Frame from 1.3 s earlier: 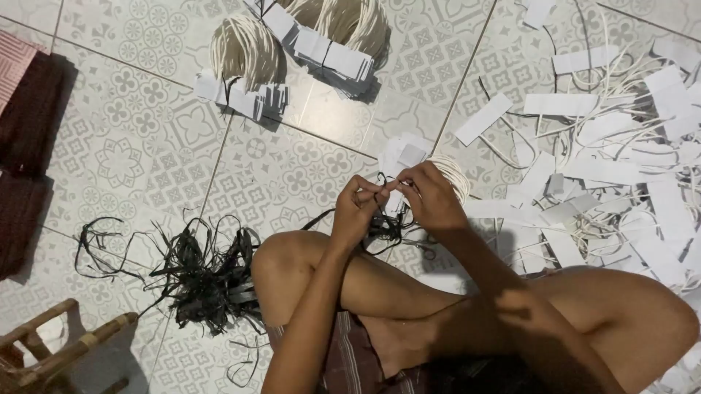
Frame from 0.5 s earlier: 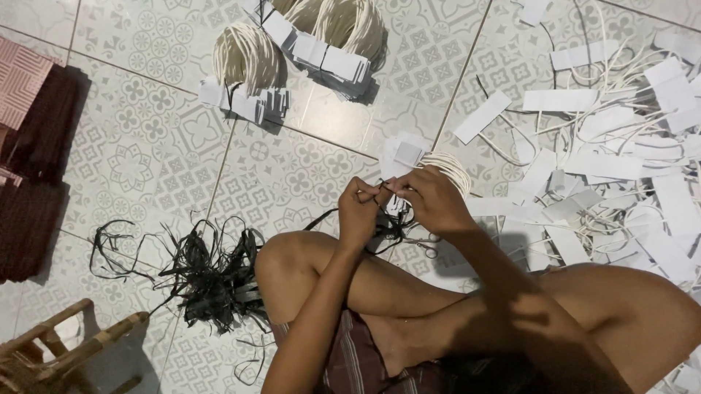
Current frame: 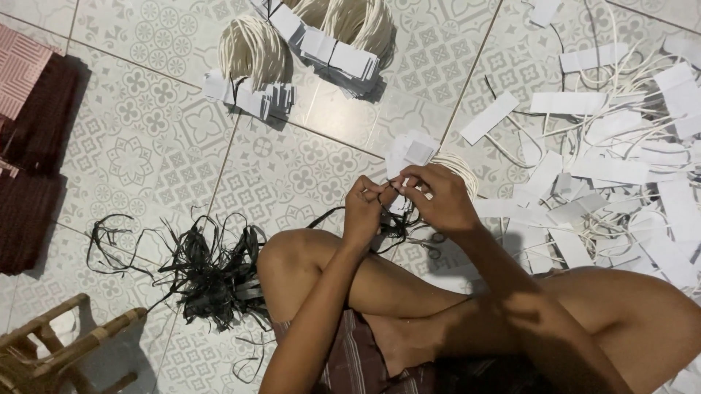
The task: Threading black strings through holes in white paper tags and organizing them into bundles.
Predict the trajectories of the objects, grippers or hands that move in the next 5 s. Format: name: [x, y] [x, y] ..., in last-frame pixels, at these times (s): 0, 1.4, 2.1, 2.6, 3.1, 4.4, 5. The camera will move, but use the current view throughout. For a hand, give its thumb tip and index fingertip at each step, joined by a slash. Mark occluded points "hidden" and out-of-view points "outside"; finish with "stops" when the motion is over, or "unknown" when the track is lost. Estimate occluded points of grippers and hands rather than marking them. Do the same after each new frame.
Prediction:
length of black string: [394, 223] [391, 225] [385, 218] [387, 210] [387, 212] [381, 224] [378, 223]
left hand: [398, 182]/[380, 192] [380, 191]/[386, 186] [370, 191]/[379, 188] [366, 176]/[372, 181] [357, 168]/[373, 187] [359, 167]/[377, 184] [364, 170]/[380, 186]
right hand: [400, 192]/[402, 178] [440, 168]/[426, 154] [435, 179]/[436, 175] [430, 163]/[425, 161] [433, 163]/[427, 167] [406, 183]/[406, 176] [404, 191]/[406, 189]

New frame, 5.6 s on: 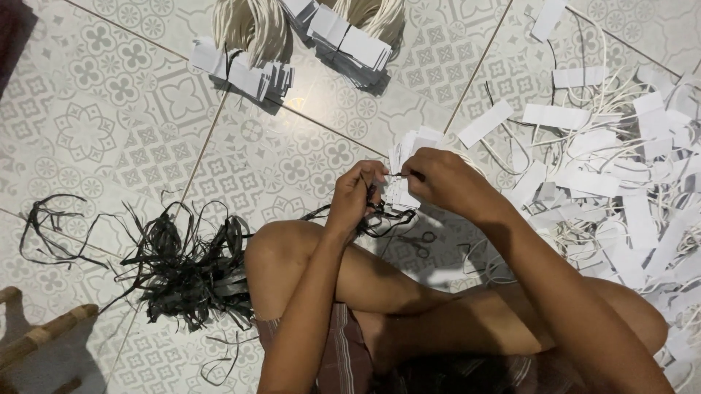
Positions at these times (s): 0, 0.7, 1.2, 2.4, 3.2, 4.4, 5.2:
length of black string: [378, 214] [377, 215] [375, 215] [381, 214] [389, 218] [403, 204] [410, 206]
small metal scissors: [418, 243] [418, 243] [418, 243] [418, 243] [418, 243] [418, 243] [402, 237]
left hand: [366, 162]/[379, 180] [371, 163]/[383, 180] [371, 163]/[383, 183] [382, 171]/[377, 181] [353, 178]/[339, 161] [392, 180]/[392, 188] [413, 203]/[409, 198]
right hand: [412, 180]/[411, 177] [414, 181]/[410, 179] [419, 169]/[406, 167] [432, 169]/[428, 167] [471, 197]/[481, 196] [447, 186]/[467, 169] [408, 230]/[409, 233]

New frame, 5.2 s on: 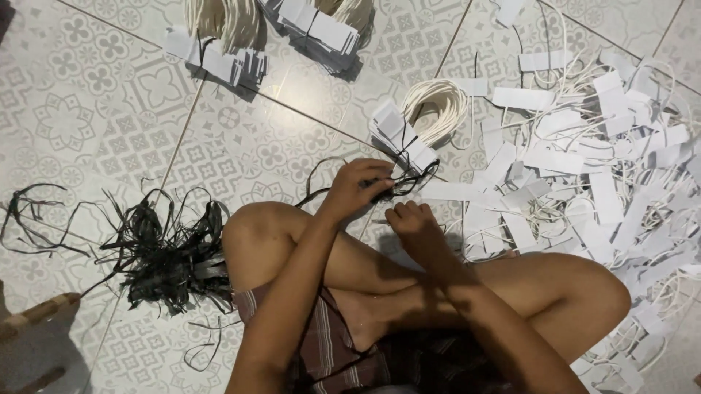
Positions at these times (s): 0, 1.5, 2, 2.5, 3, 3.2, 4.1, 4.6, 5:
length of black string: [389, 186] [384, 206] [362, 219] [360, 220] [361, 221] [361, 221] [223, 189] [240, 192] [240, 192]
small metal scissors: [386, 221] [437, 175] [405, 186] [404, 182] [404, 168] [404, 168] [420, 172] [440, 171] [430, 159]
left hand: [392, 184]/[389, 180] [386, 174]/[373, 187] [385, 191]/[369, 200] [387, 199]/[371, 205] [387, 201]/[372, 208] [387, 201]/[372, 208] [213, 210]/[205, 220] [263, 139]/[262, 119] [409, 131]/[403, 114]
right hand: [392, 214]/[392, 217] [437, 182]/[427, 164] [404, 193]/[401, 183] [403, 191]/[400, 178] [400, 180]/[398, 170] [400, 180]/[399, 167] [425, 195]/[420, 174] [444, 188]/[441, 163] [433, 178]/[432, 159]

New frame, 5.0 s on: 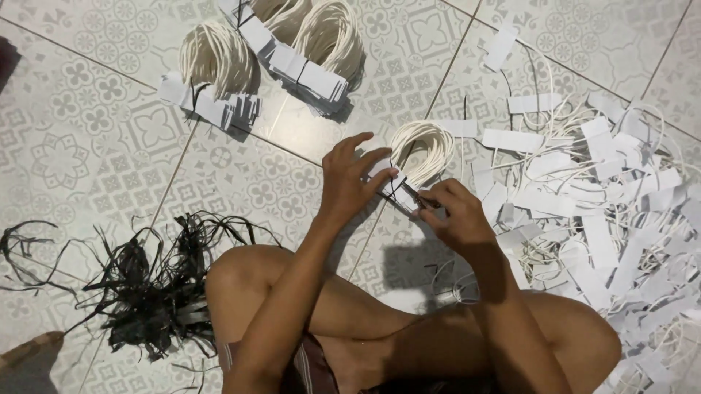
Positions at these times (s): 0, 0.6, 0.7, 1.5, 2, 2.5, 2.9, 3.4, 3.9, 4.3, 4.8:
bundle of white paper tags with cord loops: [410, 162] [410, 162] [410, 162] [410, 162] [410, 162] [410, 162] [410, 162] [410, 162] [434, 167] [426, 171] [396, 175]
small metal scissors: [416, 195] [410, 197] [410, 196] [408, 196] [415, 200] [412, 213] [383, 245] stops
left hand: [394, 170]/[388, 152] [395, 166]/[390, 153] [397, 166]/[393, 162] [405, 180]/[405, 176] [405, 179]/[404, 175] [378, 166]/[379, 165] [336, 230]/[347, 223] [379, 150]/[358, 132] [389, 145]/[381, 136] [411, 183]/[379, 150] [391, 212]/[360, 141]
right hand: [420, 214]/[419, 195] [412, 210]/[413, 197] [414, 210]/[413, 197] [411, 207]/[423, 204] [416, 216]/[415, 194] [420, 226]/[420, 212] [398, 243]/[397, 246] [415, 239]/[403, 240] [471, 167]/[462, 164] [414, 191]/[437, 164] [389, 210]/[424, 160]

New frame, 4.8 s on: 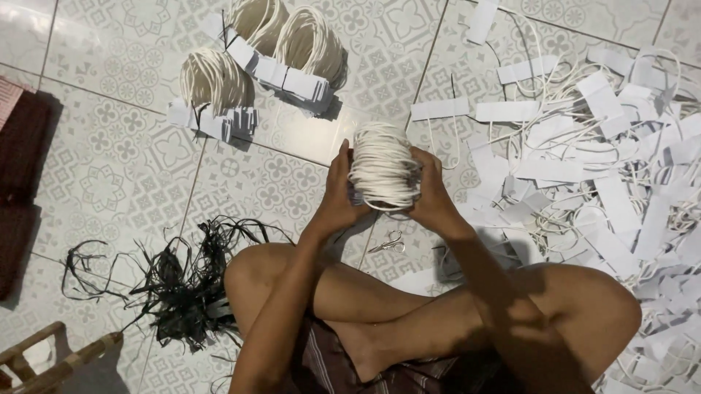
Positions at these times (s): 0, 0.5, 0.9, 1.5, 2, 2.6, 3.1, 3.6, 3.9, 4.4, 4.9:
bundle of white paper tags with cord loops: [382, 167] [379, 168] [379, 176] [383, 189] [373, 229] [380, 234] [396, 219] [415, 218] [425, 224] [438, 230] [439, 234]
left hand: [383, 203]/[347, 140] [339, 201]/[314, 146] [343, 173]/[335, 140] [350, 166]/[355, 147] [330, 230]/[324, 224] [359, 243]/[340, 197] [405, 273]/[378, 196] [400, 257]/[399, 204] [395, 258]/[411, 228] [409, 260]/[440, 234] [413, 260]/[435, 233]
right hand: [382, 202]/[411, 151] [393, 218]/[423, 141] [436, 180]/[408, 143] [412, 184]/[412, 163] [381, 242]/[389, 211] [357, 273]/[357, 247] [361, 263]/[366, 236] [411, 266]/[418, 240] [413, 264]/[422, 239] [417, 261]/[428, 238] [380, 251]/[399, 230]

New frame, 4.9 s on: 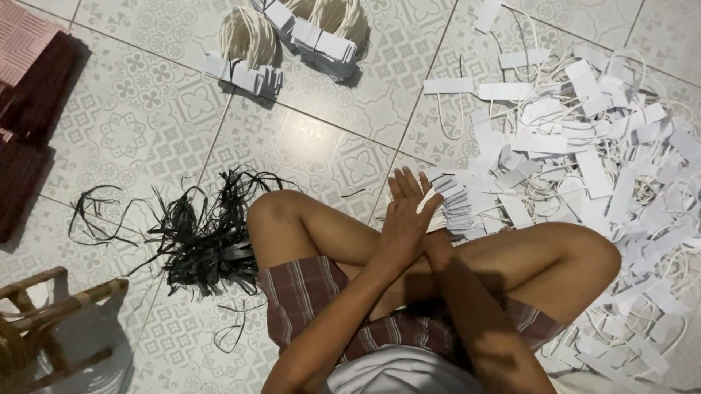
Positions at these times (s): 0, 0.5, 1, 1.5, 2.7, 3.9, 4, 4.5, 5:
bundle of white paper tags with cord loops: [441, 205] [423, 196] [327, 134] [349, 145] [395, 214] [371, 149] [371, 148] [370, 154] [375, 138]
left hand: [420, 224]/[444, 192] [414, 227]/[413, 176] [277, 118]/[281, 110] [296, 127]/[289, 127] [347, 209]/[377, 201] [369, 180]/[347, 127] [372, 182]/[351, 141] [372, 175]/[338, 135] [370, 174]/[347, 136]
right hand: [387, 221]/[401, 208] [355, 198]/[377, 190] [324, 134]/[325, 116] [341, 143]/[344, 131] [376, 238]/[371, 217] [371, 178]/[391, 118] [378, 162]/[396, 119] [382, 167]/[389, 123] [318, 154]/[334, 109]

